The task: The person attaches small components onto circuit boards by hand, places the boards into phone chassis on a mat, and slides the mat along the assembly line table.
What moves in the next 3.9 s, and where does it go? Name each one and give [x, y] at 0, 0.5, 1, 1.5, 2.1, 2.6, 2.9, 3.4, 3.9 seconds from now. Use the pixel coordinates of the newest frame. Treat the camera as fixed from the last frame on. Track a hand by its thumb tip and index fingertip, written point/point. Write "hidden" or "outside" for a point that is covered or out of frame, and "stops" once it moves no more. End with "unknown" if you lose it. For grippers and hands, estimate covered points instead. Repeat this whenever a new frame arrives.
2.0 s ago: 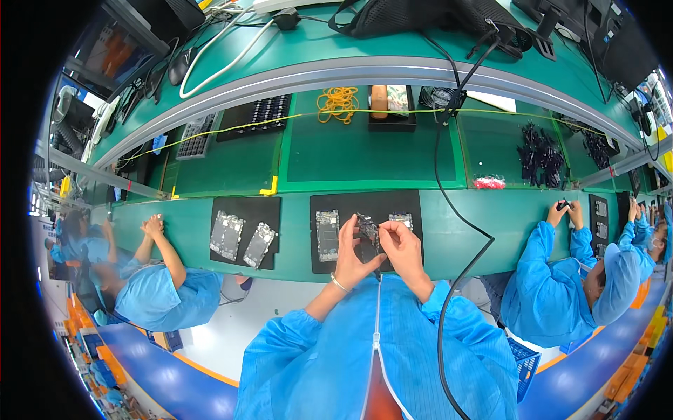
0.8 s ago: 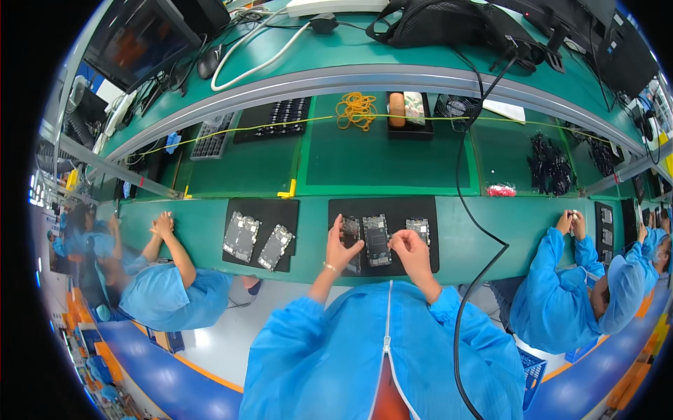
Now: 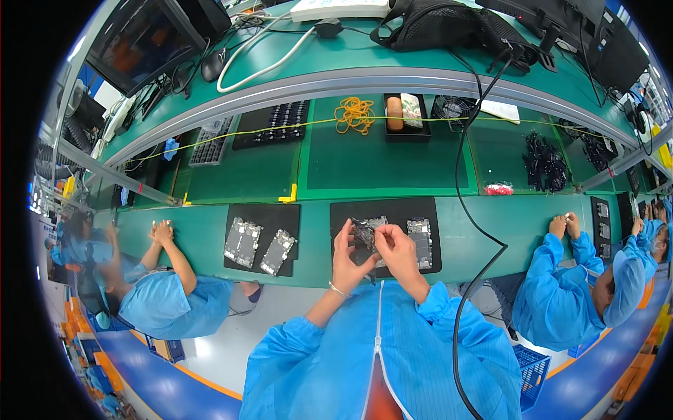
black foam mat: [385, 235] [385, 235] [386, 238] [495, 244] [512, 244] stops
black foam mat: [262, 238] [262, 238] [262, 238] [262, 238] [262, 238] [262, 238] [269, 234] [276, 236] [384, 235]
phone chassis with circuit board: [364, 237] [351, 244] [350, 249] [476, 252] [496, 251] stops
phone chassis with circuit board: [380, 233] [380, 233] [383, 242] [504, 243] [510, 245] stops
phone chassis with circuit board: [420, 243] [420, 243] [418, 246] [525, 242] [538, 251] stops
phone chassis with circuit board: [233, 238] [233, 238] [233, 238] [233, 238] [233, 238] [233, 238] [239, 234] [247, 239] [353, 237]
phone chassis with circuit board: [247, 244] [247, 244] [247, 244] [247, 244] [247, 244] [247, 244] [255, 240] [261, 245] [376, 244]
phone chassis with circuit board: [278, 252] [278, 252] [278, 252] [278, 252] [278, 252] [278, 252] [283, 249] [292, 250] [415, 247]
left hand: [377, 259]/[348, 221] [361, 244]/[339, 217] [338, 232]/[323, 229] [451, 235]/[439, 240] [342, 271]/[339, 272] [276, 283]/[278, 283] [287, 277]/[285, 276] [287, 284]/[283, 283] [346, 252]/[334, 240]
right hand: [378, 235]/[379, 230] [401, 233]/[399, 233] [466, 257]/[464, 258] [513, 209]/[514, 209] [506, 206]/[504, 195] [373, 252]/[371, 250] [314, 255]/[314, 250] [310, 255]/[314, 257] [431, 247]/[433, 245]

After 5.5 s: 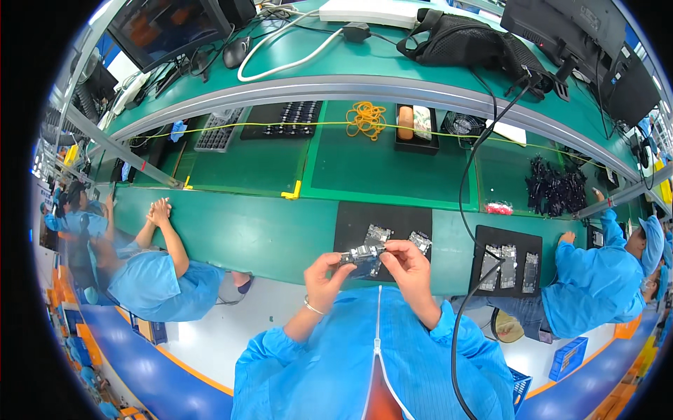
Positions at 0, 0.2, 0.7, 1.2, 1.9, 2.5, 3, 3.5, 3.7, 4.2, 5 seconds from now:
phone chassis with circuit board: [364, 258] [363, 260] [360, 255] [346, 244] stops
phone chassis with circuit board: [374, 245] [374, 245] [374, 245] [374, 245] [382, 250] [385, 253] [385, 258] [387, 247] [380, 243] stops
phone chassis with circuit board: [415, 250] [415, 250] [415, 250] [415, 250] [415, 250] [415, 250] [415, 250] [415, 250] [415, 250] [419, 255] [410, 266]
left hand: [351, 265]/[343, 260] [352, 269]/[344, 262] [349, 261]/[344, 253] [351, 236]/[341, 223] [375, 243]/[369, 233] [367, 260]/[364, 249] [367, 265]/[364, 255] [381, 238]/[377, 228] [378, 232]/[370, 218] [409, 258]/[400, 243] [390, 270]/[384, 260]
right hand: [383, 257]/[385, 246] [382, 258]/[387, 249] [380, 256]/[384, 247] [422, 267]/[420, 263] [413, 256]/[415, 248] [400, 254]/[402, 247] [398, 260]/[404, 253] [427, 254]/[430, 246] [442, 270]/[441, 266] [448, 270]/[448, 266] [423, 262]/[424, 254]

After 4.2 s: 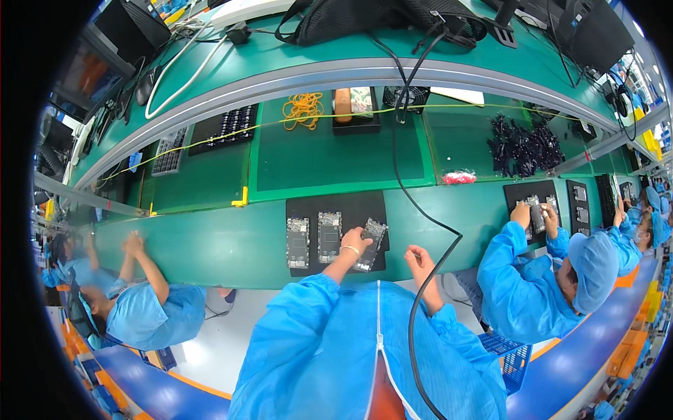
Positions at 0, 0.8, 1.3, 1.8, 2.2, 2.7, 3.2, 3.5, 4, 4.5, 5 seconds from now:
phone chassis with circuit board: [329, 237] [329, 237] [329, 237] [329, 237] [329, 237] [331, 236] [342, 241] [337, 243] [326, 248] [325, 238] [315, 236]
phone chassis with circuit board: [369, 245] [333, 269] [327, 278] [330, 277] [367, 252] [371, 234] stops
left hand: [372, 244]/[360, 229] [338, 266]/[331, 256] [326, 276]/[321, 265] [329, 275]/[328, 265] [361, 251]/[362, 241] [353, 234]/[336, 217] [353, 252]/[328, 221] [352, 260]/[326, 224] [346, 262]/[324, 224] [345, 232]/[321, 212] [316, 241]/[291, 219]
right hand: [410, 253]/[411, 248] [366, 255]/[367, 246] [355, 266]/[358, 261] [360, 269]/[355, 262] [393, 230]/[392, 229] [419, 246]/[416, 247] [367, 232]/[366, 230] [350, 234]/[351, 231] [347, 233]/[348, 230] [377, 242]/[376, 243] [351, 244]/[352, 243]

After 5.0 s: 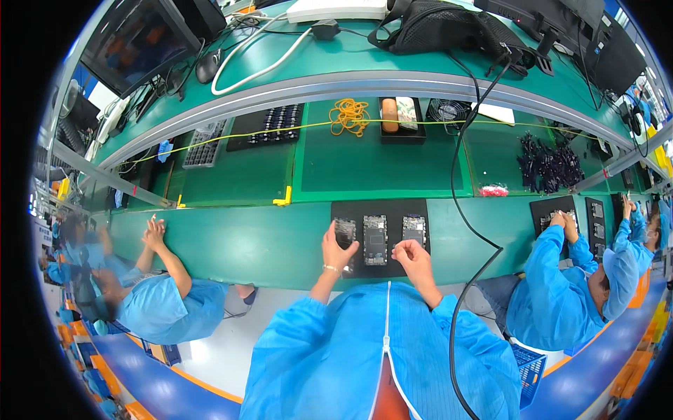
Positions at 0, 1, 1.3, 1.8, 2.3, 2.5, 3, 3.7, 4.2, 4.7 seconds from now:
black foam mat: [381, 237] [381, 237] [381, 237] [381, 237] [399, 242] [440, 244] [493, 242] stops
phone chassis with circuit board: [345, 240] [367, 238] [375, 238] [349, 237] [365, 247] [412, 250] [477, 245] stops
phone chassis with circuit board: [375, 240] [375, 240] [375, 240] [375, 240] [405, 243] [448, 244] [500, 243] stops
phone chassis with circuit board: [414, 237] [414, 237] [414, 237] [414, 237] [434, 243] [474, 244] [522, 240] stops
left hand: [356, 245]/[332, 222] [378, 259]/[354, 225] [378, 256]/[358, 224] [360, 236]/[336, 219] [356, 236]/[348, 235] [405, 242]/[396, 239] [412, 243]/[409, 243] [354, 275]/[349, 271] [335, 297]/[335, 294] [352, 294]/[349, 287]
right hand: [398, 247]/[397, 247] [379, 233]/[381, 230] [389, 229]/[389, 227] [432, 258]/[430, 257] [451, 279]/[449, 280] [462, 285]/[460, 286] [494, 209]/[495, 209] [498, 196]/[498, 193] [499, 199]/[497, 199] [487, 200]/[488, 192]

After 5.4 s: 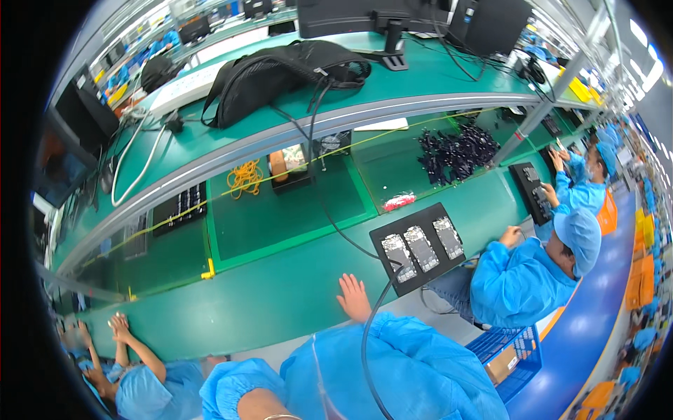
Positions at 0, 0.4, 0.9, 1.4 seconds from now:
right hand: [338, 296]/[342, 278] [333, 296]/[343, 278] [324, 292]/[341, 275] [325, 289]/[341, 274]

